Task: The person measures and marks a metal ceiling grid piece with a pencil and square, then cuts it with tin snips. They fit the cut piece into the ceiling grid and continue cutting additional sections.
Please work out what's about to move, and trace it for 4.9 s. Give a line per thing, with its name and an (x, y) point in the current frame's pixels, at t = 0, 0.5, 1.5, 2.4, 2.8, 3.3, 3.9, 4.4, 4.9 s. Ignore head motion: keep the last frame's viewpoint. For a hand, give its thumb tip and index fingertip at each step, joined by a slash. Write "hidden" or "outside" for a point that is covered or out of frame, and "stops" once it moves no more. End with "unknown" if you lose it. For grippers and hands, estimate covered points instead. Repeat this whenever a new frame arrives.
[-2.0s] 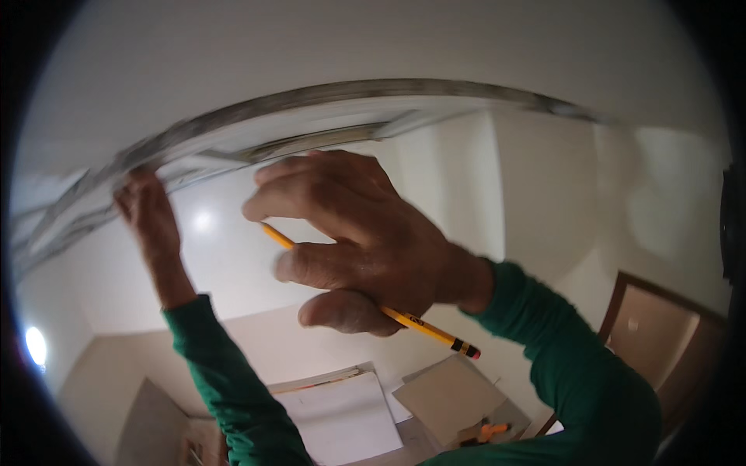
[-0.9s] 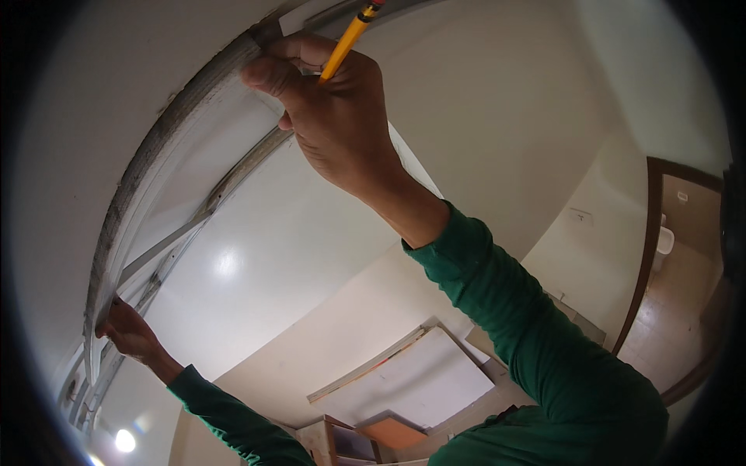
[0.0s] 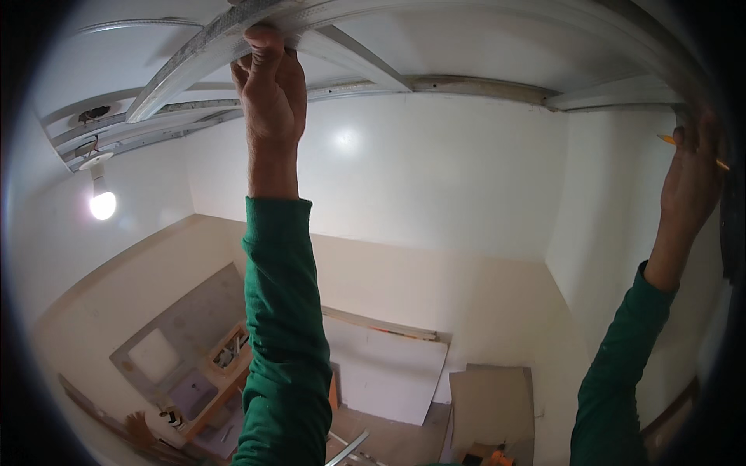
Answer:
yellow pencil: (690, 151) (686, 232) (366, 2) (369, 54) (366, 57) (348, 63) (307, 84) (291, 76) (293, 67)
long metal ceiling channel: (420, 6) outside outside outside outside outside (293, 8) (294, 6) (290, 3)
left hand: (235, 43)/(258, 2) (265, 35)/(284, 8) (295, 21)/(312, 2) (289, 25)/(326, 10) (297, 28)/(323, 20) (305, 35)/(326, 23) (298, 24)/(307, 7) (302, 22)/(321, 17) (298, 23)/(314, 8)
right hand: (690, 120)/(694, 108) (720, 230)/(706, 170) outside (334, 44)/(314, 14) (335, 48)/(304, 24) (328, 48)/(294, 20) (291, 48)/(255, 37) (275, 45)/(249, 38) (278, 46)/(252, 29)

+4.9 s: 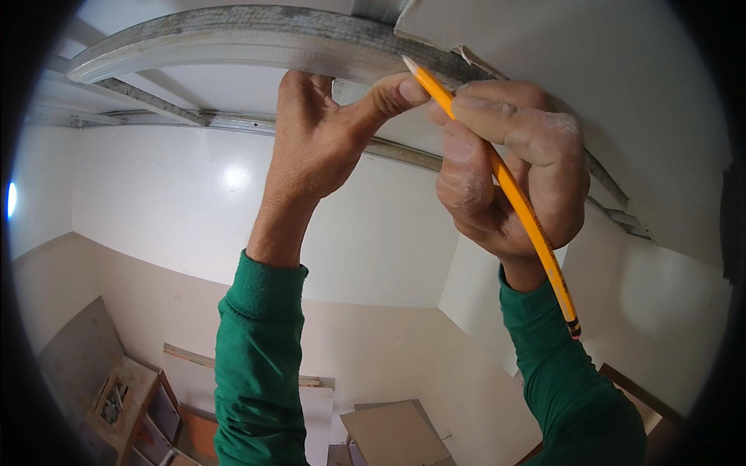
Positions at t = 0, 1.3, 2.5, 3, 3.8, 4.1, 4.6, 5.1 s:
yellow pencil: (511, 186) (485, 188) (619, 277) (616, 266) (622, 258) (616, 256) stops
long metal ceiling channel: (408, 56) (399, 59) (348, 90) (350, 65) (355, 60) (351, 58) (348, 56) (325, 74)
left hand: (438, 98)/(404, 68) (425, 97)/(396, 60) (186, 79)/(200, 62) (185, 54)/(218, 17) (213, 56)/(231, 11) (208, 53)/(227, 8) (201, 51)/(223, 6) (183, 66)/(208, 20)
right hand: (447, 125)/(467, 104) (430, 130)/(432, 112) (605, 253)/(616, 245) (599, 244)/(616, 232) (611, 230)/(622, 234) (599, 231)/(622, 228) (604, 220)/(619, 226) (597, 229)/(614, 233)

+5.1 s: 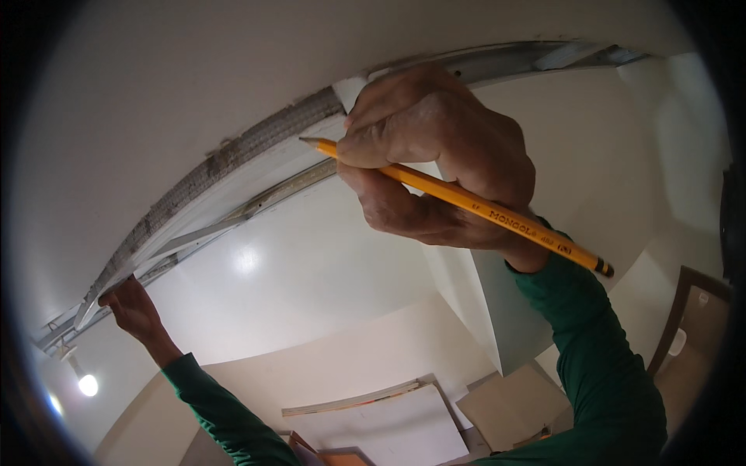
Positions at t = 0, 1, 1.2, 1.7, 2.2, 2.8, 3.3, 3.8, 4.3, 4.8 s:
yellow pencil: (460, 198) (462, 215) (466, 205) (459, 187) (457, 190) (519, 236) (408, 220) (400, 382) (396, 422) (409, 432)
long metal ceiling channel: (163, 216) (167, 216) (174, 221) (175, 220) (176, 215) (176, 214) (156, 199) (224, 388) outside outside
left hand: (100, 301)/(96, 266) (101, 304)/(99, 271) (105, 305)/(101, 281) (109, 297)/(105, 278) (105, 298)/(101, 274) (102, 301)/(97, 274) (98, 296)/(93, 272) (121, 325)/(118, 299) outside outside
right hand: (339, 181)/(358, 164) (373, 197)/(386, 186) (380, 195)/(372, 168) (373, 180)/(358, 150) (366, 177)/(355, 151) (414, 201)/(422, 152) (330, 169)/(302, 155) (338, 221)/(309, 212) (365, 426)/(365, 428) (379, 436)/(378, 442)

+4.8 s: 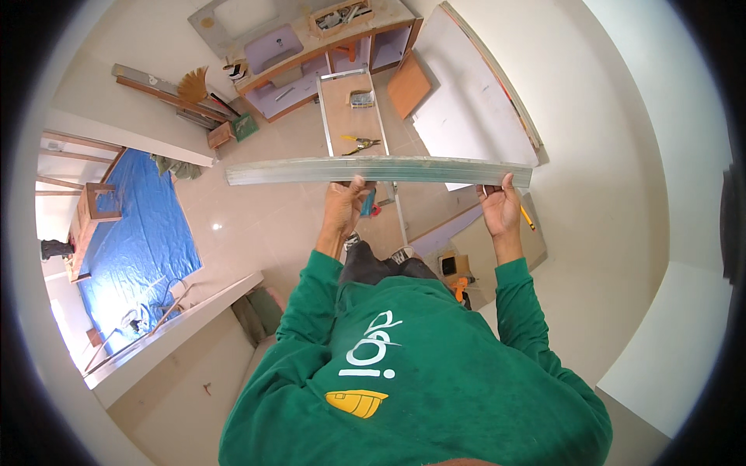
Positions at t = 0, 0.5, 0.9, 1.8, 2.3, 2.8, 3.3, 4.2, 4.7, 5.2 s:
yellow pencil: (523, 212) (517, 227) (479, 211) (400, 198) (400, 192) (410, 206) (399, 147) (386, 143) (386, 143) (409, 152)
long metal ceiling channel: (382, 170) (395, 232) (371, 224) (345, 154) (356, 152) (361, 141) (380, 141) stops
steel try square: hidden hidden (387, 184) (387, 184) (390, 192) (399, 200) (378, 148) (364, 143) stops
left hand: (362, 178)/(359, 168) (356, 266)/(351, 221) (343, 260)/(337, 240) (344, 181)/(329, 171) (350, 169)/(339, 157) (356, 162)/(345, 148) (379, 160)/(357, 147) (372, 162)/(363, 144) stops
right hand: (512, 174)/(500, 167) (500, 196)/(491, 196) (468, 194)/(456, 204) (393, 203)/(404, 211) (390, 200)/(398, 199) (402, 209)/(406, 211) (387, 154)/(386, 156) (375, 151)/(374, 153) (375, 150)/(375, 153) (399, 148)/(390, 148)

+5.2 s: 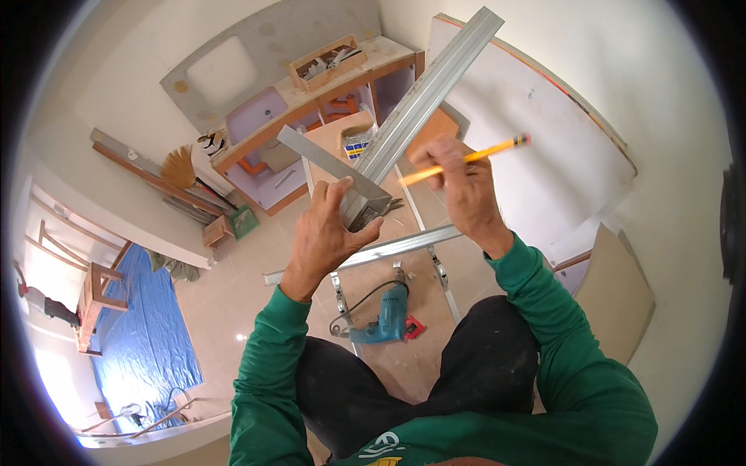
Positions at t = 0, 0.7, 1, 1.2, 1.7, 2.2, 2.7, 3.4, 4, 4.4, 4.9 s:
yellow pencil: (464, 160) (416, 189) (431, 202) (414, 189) (413, 174) (409, 178) (409, 176) (437, 173) (441, 183) (473, 167) (475, 170)
long metal ceiling channel: (381, 154) (384, 150) (357, 154) (372, 153) (387, 155) (384, 155) (385, 156) (400, 153) (349, 137) (368, 186) (381, 204)
steel try square: (350, 176) (354, 174) (333, 172) (349, 170) (368, 167) (363, 169) (364, 168) (371, 172) (333, 153) (439, 112) (444, 121)
left hand: (379, 223)/(349, 180) (377, 221)/(351, 176) (364, 216)/(331, 174) (377, 216)/(339, 172) (383, 228)/(358, 165) (378, 230)/(357, 166) (377, 227)/(359, 166) (381, 232)/(373, 174) (354, 210)/(331, 151) (380, 232)/(343, 167) (379, 238)/(362, 191)
right hand: (433, 146)/(412, 164) (391, 183)/(381, 170) (407, 200)/(412, 194) (390, 189)/(389, 205) (393, 182)/(392, 201) (389, 187)/(391, 206) (390, 186)/(392, 205) (412, 161)/(400, 160) (412, 183)/(413, 196) (457, 144)/(443, 149) (463, 142)/(449, 145)

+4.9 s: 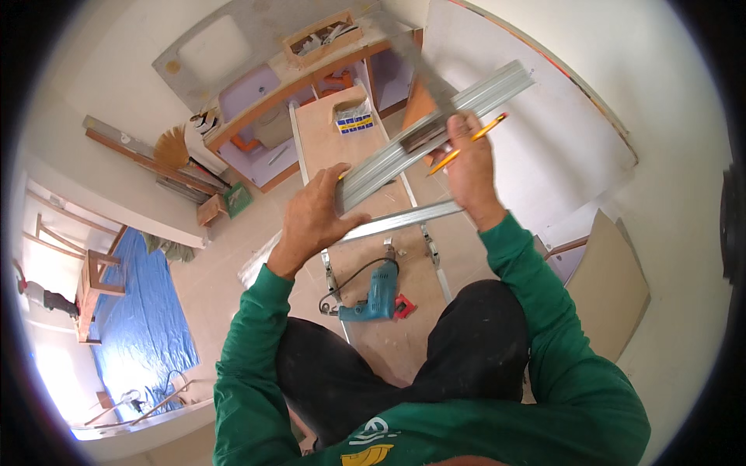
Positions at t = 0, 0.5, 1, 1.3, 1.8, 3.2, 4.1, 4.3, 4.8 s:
yellow pencil: (466, 144) (441, 149) (432, 150) (448, 152) (416, 146) (427, 149) (428, 147) (482, 146) (437, 167)
long metal ceiling channel: (367, 178) (361, 188) (337, 250) (319, 230) (340, 232) (348, 238) (344, 234) (333, 234) (335, 244)
steel try square: (435, 93) (391, 105) (366, 133) (386, 125) (352, 133) (361, 129) (353, 132) (342, 136) (351, 144)
left hand: (365, 214)/(348, 164) (370, 208)/(360, 148) (372, 201)/(355, 139) (347, 174)/(330, 138) (340, 134)/(349, 142) (351, 133)/(364, 154) (345, 133)/(361, 161) (334, 136)/(348, 166) (346, 148)/(351, 178)
right hand: (453, 115)/(439, 117) (421, 124)/(409, 130) (406, 145)/(397, 155) (421, 138)/(413, 151) (389, 141)/(391, 147) (399, 137)/(404, 145) (408, 138)/(399, 145) (496, 110)/(451, 140) (404, 149)/(399, 149)

